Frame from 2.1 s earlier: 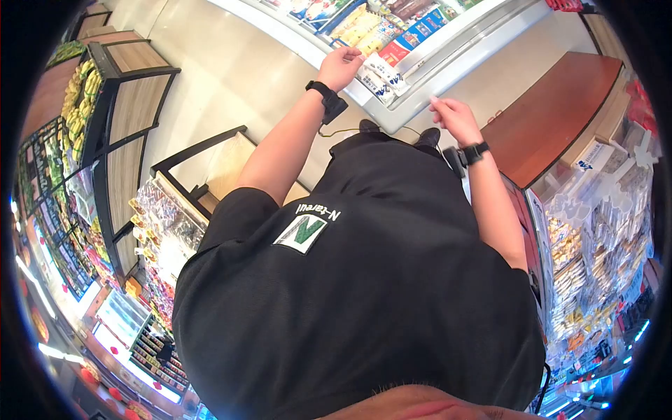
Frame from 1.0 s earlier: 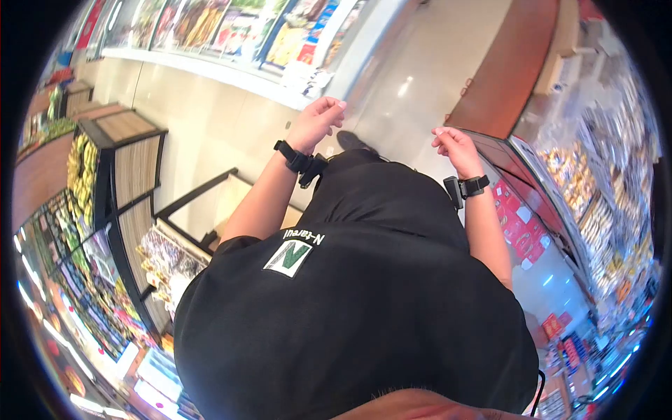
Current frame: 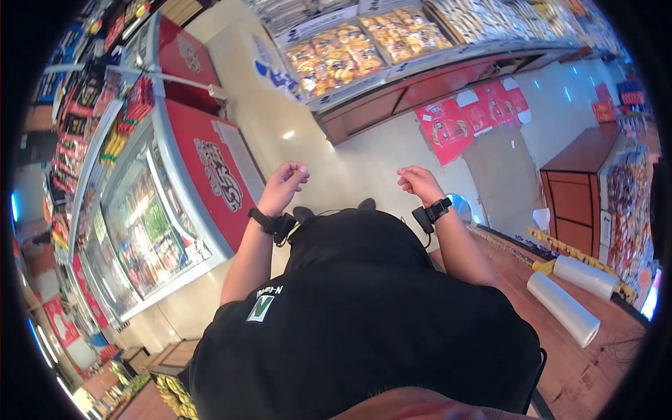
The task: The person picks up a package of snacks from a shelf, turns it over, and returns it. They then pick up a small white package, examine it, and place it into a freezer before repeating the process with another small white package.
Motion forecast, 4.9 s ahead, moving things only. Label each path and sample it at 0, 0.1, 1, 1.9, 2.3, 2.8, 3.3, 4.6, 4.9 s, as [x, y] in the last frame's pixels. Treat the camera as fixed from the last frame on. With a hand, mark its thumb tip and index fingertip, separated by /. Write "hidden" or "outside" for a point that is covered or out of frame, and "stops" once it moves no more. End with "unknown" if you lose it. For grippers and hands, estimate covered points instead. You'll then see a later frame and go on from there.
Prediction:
left hand: [303, 168]/[305, 171] [322, 160]/[324, 160] [424, 77]/[423, 80] [438, 51]/[437, 54] [454, 53]/[452, 56] [492, 61]/[490, 62] [491, 44]/[489, 47] [471, 10]/[466, 12] [470, 10]/[468, 15]
right hand: [401, 171]/[399, 174] [413, 174]/[410, 176] [451, 151]/[447, 153] [475, 136]/[470, 139] [500, 121]/[495, 124] [513, 128]/[507, 131] [521, 126]/[515, 129] [493, 34]/[488, 39] [491, 31]/[487, 37]

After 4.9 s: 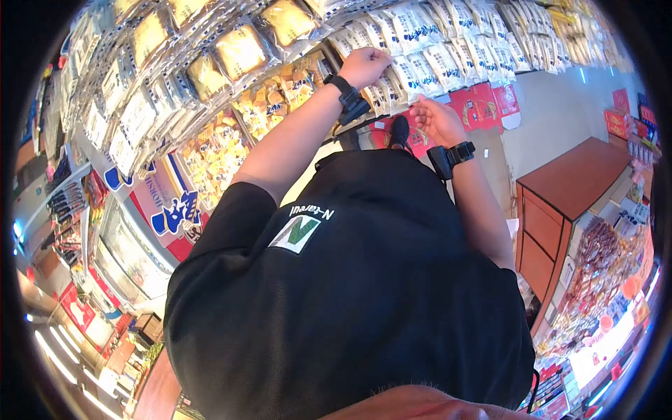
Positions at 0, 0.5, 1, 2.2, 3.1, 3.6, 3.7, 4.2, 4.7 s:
small white snack package: [395, 85] [404, 82] [407, 103] [313, 222] [288, 306] [294, 318] [290, 319] [255, 319] [235, 311]
left hand: [391, 58]/[387, 65] [389, 69]/[384, 73] [381, 99]/[381, 99] [299, 251]/[304, 243] [291, 323]/[286, 315] [302, 331]/[303, 326] [299, 333]/[300, 328] [264, 334]/[265, 329] [241, 326]/[243, 322]
right hand: [422, 98]/[414, 105] [428, 99]/[424, 107] [435, 110]/[435, 117] [326, 204]/[321, 196] [289, 302]/[272, 292] [283, 313]/[285, 310] [279, 314]/[281, 312] [245, 312]/[247, 309] [224, 303]/[227, 300]

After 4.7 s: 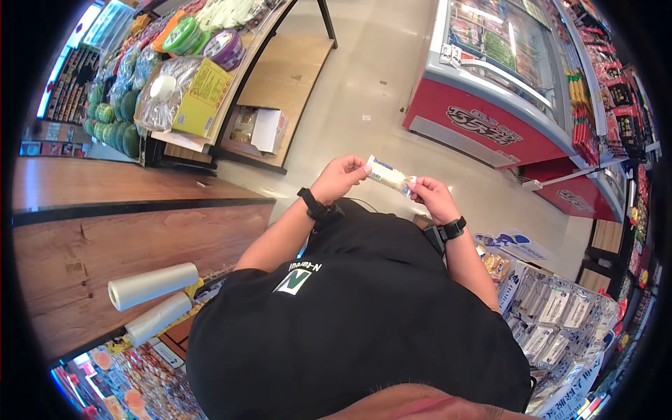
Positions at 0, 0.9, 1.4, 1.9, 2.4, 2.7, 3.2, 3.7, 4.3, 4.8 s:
small white snack package: [390, 176] [402, 113] [370, 86] [374, 73] [393, 53] [419, 49] [456, 50] [464, 54] [456, 53] [459, 44]
left hand: [369, 168]/[369, 171] [386, 97]/[383, 105] [352, 74]/[352, 81] [359, 59]/[360, 65] [379, 39]/[380, 46] [409, 34]/[407, 40] [449, 32]/[447, 37] [461, 38]/[456, 41] [455, 39]/[452, 42] [459, 31]/[456, 34]
right hand: [412, 184]/[410, 188] [419, 125]/[418, 131] [387, 92]/[387, 99] [389, 80]/[390, 87] [409, 58]/[408, 63] [431, 57]/[429, 62] [466, 59]/[465, 63] [472, 65]/[469, 68] [460, 60]/[457, 63] [462, 50]/[459, 52]

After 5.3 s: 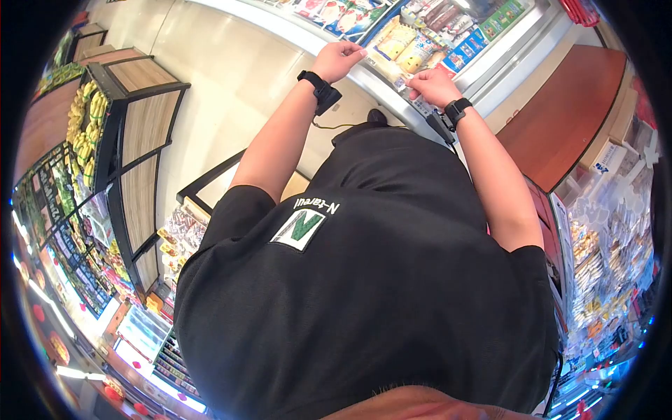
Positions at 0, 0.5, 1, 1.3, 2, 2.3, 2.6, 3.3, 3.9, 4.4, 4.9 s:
left hand: [365, 54]/[360, 54] [360, 65]/[356, 58] [376, 86]/[372, 85] [431, 143]/[427, 140] [502, 225]/[499, 217] [511, 250]/[508, 242] [513, 269]/[513, 261] [546, 278]/[544, 272] [552, 281]/[549, 276] [555, 278]/[552, 272] [549, 296]/[546, 290]
right hand: [408, 82]/[410, 90] [428, 93]/[427, 103] [469, 130]/[464, 132] [494, 168]/[490, 163] [515, 262]/[512, 257] [504, 279]/[501, 275] [495, 285]/[492, 280] [514, 290]/[510, 285] [516, 294]/[514, 289] [524, 299]/[522, 295] [521, 312]/[520, 308]

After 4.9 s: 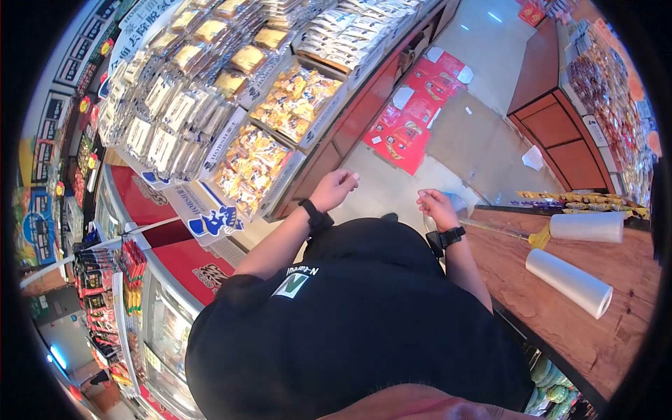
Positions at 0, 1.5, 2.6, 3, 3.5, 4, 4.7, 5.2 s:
small white snack package: hidden hidden [340, 48] [346, 47] [346, 49] [352, 41] [352, 61] [323, 101]
left hand: [357, 177]/[356, 182] [381, 79]/[381, 86] [338, 43]/[339, 48] [337, 37]/[334, 44] [336, 37]/[336, 42] [336, 37]/[337, 42] [333, 67]/[336, 71] [314, 115]/[319, 117]
right hand: [423, 193]/[419, 194] [443, 134]/[440, 138] [384, 58]/[382, 64] [364, 44]/[365, 53] [365, 47]/[365, 52] [371, 47]/[374, 53] [369, 54]/[374, 59] [334, 85]/[340, 86]

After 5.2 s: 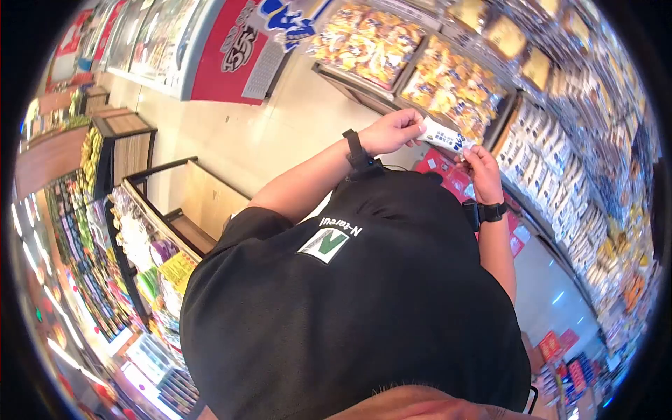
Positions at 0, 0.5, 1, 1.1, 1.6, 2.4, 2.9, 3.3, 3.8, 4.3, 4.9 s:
small white snack package: [445, 138] [374, 130] [294, 136] [280, 140] [239, 163] [201, 143] [200, 112] [194, 107] [173, 125] [163, 138] [160, 132]
left hand: [424, 127]/[423, 132] [346, 123]/[346, 130] [270, 138]/[275, 142] [258, 143]/[262, 145] [228, 175]/[229, 170] [194, 161]/[200, 159] [189, 129]/[195, 127] [182, 120]/[189, 117] [164, 136]/[170, 133] [155, 145]/[161, 142] [156, 143]/[160, 140]
right hand: [466, 150]/[465, 157] [404, 136]/[401, 137] [322, 132]/[320, 133] [306, 134]/[305, 134] [252, 153]/[254, 154] [206, 126]/[212, 124] [207, 97]/[212, 98] [197, 95]/[201, 100] [174, 114]/[178, 117] [166, 132]/[171, 131] [161, 123]/[165, 124]

